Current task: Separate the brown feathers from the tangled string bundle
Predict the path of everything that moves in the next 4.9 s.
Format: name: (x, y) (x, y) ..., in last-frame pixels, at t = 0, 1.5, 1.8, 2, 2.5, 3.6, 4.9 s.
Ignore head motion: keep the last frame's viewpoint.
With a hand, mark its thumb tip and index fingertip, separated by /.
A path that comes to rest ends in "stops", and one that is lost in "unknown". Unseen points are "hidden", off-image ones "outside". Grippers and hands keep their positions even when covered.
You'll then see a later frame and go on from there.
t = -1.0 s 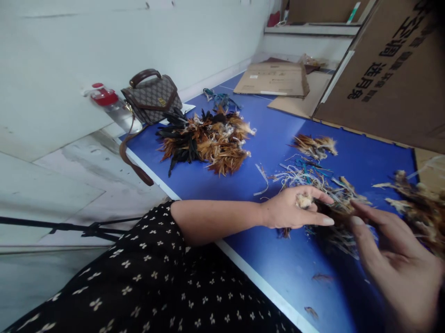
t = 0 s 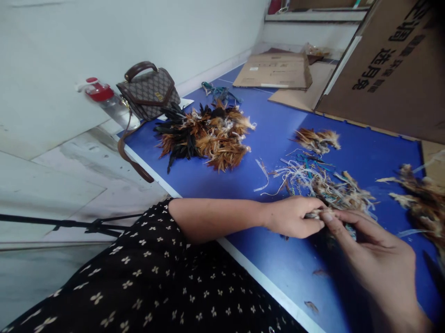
small bunch of brown feathers with pale ends: (314, 216) (338, 232) (305, 192) (302, 187) (308, 129) (360, 198) (319, 200)
tangle of white and blue strings and feathers: (323, 192) (323, 192) (323, 192) (323, 192) (327, 199) (333, 221) (337, 216)
left hand: (327, 232)/(322, 224) (342, 238)/(335, 248) (340, 200)/(316, 205) (343, 189)/(305, 199) (332, 127)/(308, 140) (343, 196)/(347, 200) (359, 225)/(326, 213)
right hand: (324, 217)/(327, 215) (389, 210)/(393, 206) (366, 214)/(369, 213) (345, 216)/(346, 212) (346, 221)/(349, 212) unknown

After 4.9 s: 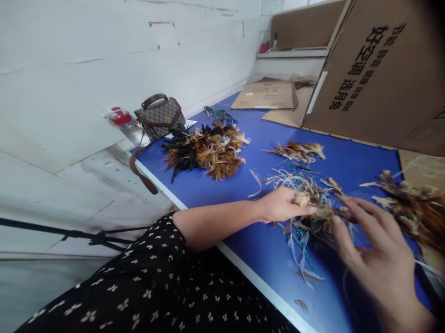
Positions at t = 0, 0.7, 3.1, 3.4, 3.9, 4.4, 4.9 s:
small bunch of brown feathers with pale ends: (300, 200) (291, 193) (290, 197) (294, 196) (306, 202) (304, 205) (280, 180)
left hand: (331, 219)/(308, 212) (316, 194)/(307, 205) (322, 210)/(306, 208) (324, 210)/(305, 207) (324, 205)/(329, 218) (325, 205)/(315, 219) (292, 172)/(289, 188)
right hand: (334, 220)/(338, 201) (329, 211)/(330, 213) (337, 222)/(339, 209) (321, 217)/(323, 217) unknown

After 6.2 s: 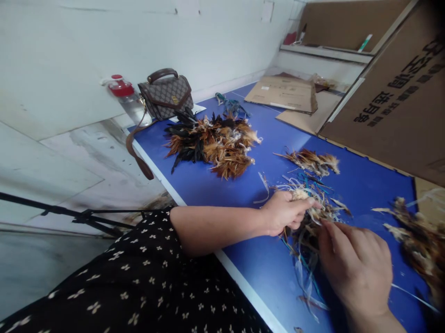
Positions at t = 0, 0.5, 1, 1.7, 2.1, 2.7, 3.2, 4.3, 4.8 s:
small bunch of brown feathers with pale ends: (299, 196) (298, 191) (311, 210) (295, 191) (296, 192) (300, 201) (305, 211) (295, 197) (291, 186)
left hand: (322, 198)/(319, 209) (318, 191)/(319, 203) (336, 217)/(327, 230) (307, 189)/(305, 201) (308, 190)/(303, 202) (332, 208)/(305, 211) (335, 216)/(328, 226) (319, 193)/(316, 204) unknown
right hand: (322, 233)/(320, 224) (341, 237)/(336, 221) (318, 233)/(310, 241) (350, 243)/(352, 232) (373, 248)/(366, 230) (339, 235)/(339, 236) (322, 234)/(322, 232) (351, 234)/(351, 233) (321, 237)/(319, 235)

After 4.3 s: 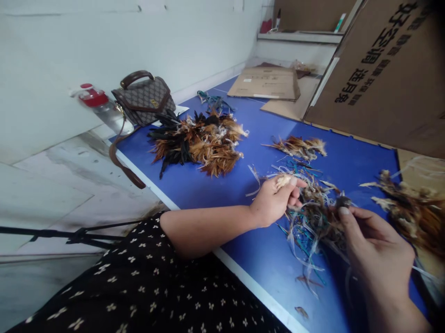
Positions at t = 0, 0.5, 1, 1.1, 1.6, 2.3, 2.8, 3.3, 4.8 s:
small bunch of brown feathers with pale ends: (283, 183) (278, 174) (273, 165) (274, 166) (281, 176) (292, 189) (299, 200) (306, 211) (293, 200)
right hand: (339, 211)/(341, 210) (311, 218)/(311, 217) (333, 221)/(331, 215) (328, 221)/(326, 215) (314, 214)/(316, 216) (305, 220)/(305, 220) (329, 220)/(326, 210) (322, 225)/(313, 213) (351, 215)/(349, 214)

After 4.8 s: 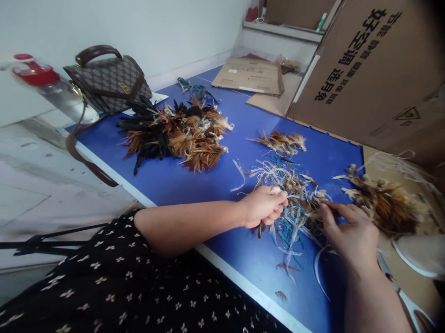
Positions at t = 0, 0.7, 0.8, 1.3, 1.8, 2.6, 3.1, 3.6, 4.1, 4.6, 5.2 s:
small bunch of brown feathers with pale ends: (275, 193) (273, 191) (274, 191) (276, 193) (273, 190) (288, 214) (275, 192) (264, 180) (264, 177) (277, 197) (276, 196)
left hand: (292, 193)/(283, 203) (286, 193)/(291, 199) (286, 193)/(291, 200) (301, 200)/(289, 204) (301, 195)/(283, 199) (294, 219)/(313, 210) (301, 193)/(295, 200) (281, 169)/(280, 184) (287, 168)/(281, 182) (311, 214)/(300, 205) (310, 213)/(295, 205)
right hand: (325, 204)/(323, 203) (313, 208)/(313, 209) (305, 207)/(309, 209) (327, 202)/(328, 202) (307, 205)/(309, 204) (308, 202)/(311, 200) (296, 205)/(297, 206) unknown

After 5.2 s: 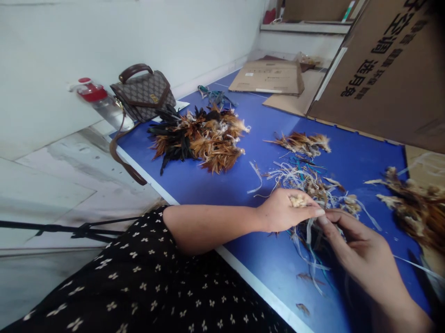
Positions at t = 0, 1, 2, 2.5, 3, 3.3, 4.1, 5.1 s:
small bunch of brown feathers with pale ends: (298, 201) (284, 183) (276, 173) (276, 173) (283, 179) (306, 208) (310, 213) (314, 219)
left hand: (338, 221)/(320, 211) (322, 186)/(306, 183) (304, 167)/(296, 170) (303, 167)/(297, 170) (314, 173)/(312, 181) (329, 233)/(327, 201) (318, 227)/(310, 226) (329, 227)/(320, 230)
right hand: (319, 221)/(315, 221) (342, 217)/(334, 209) unknown

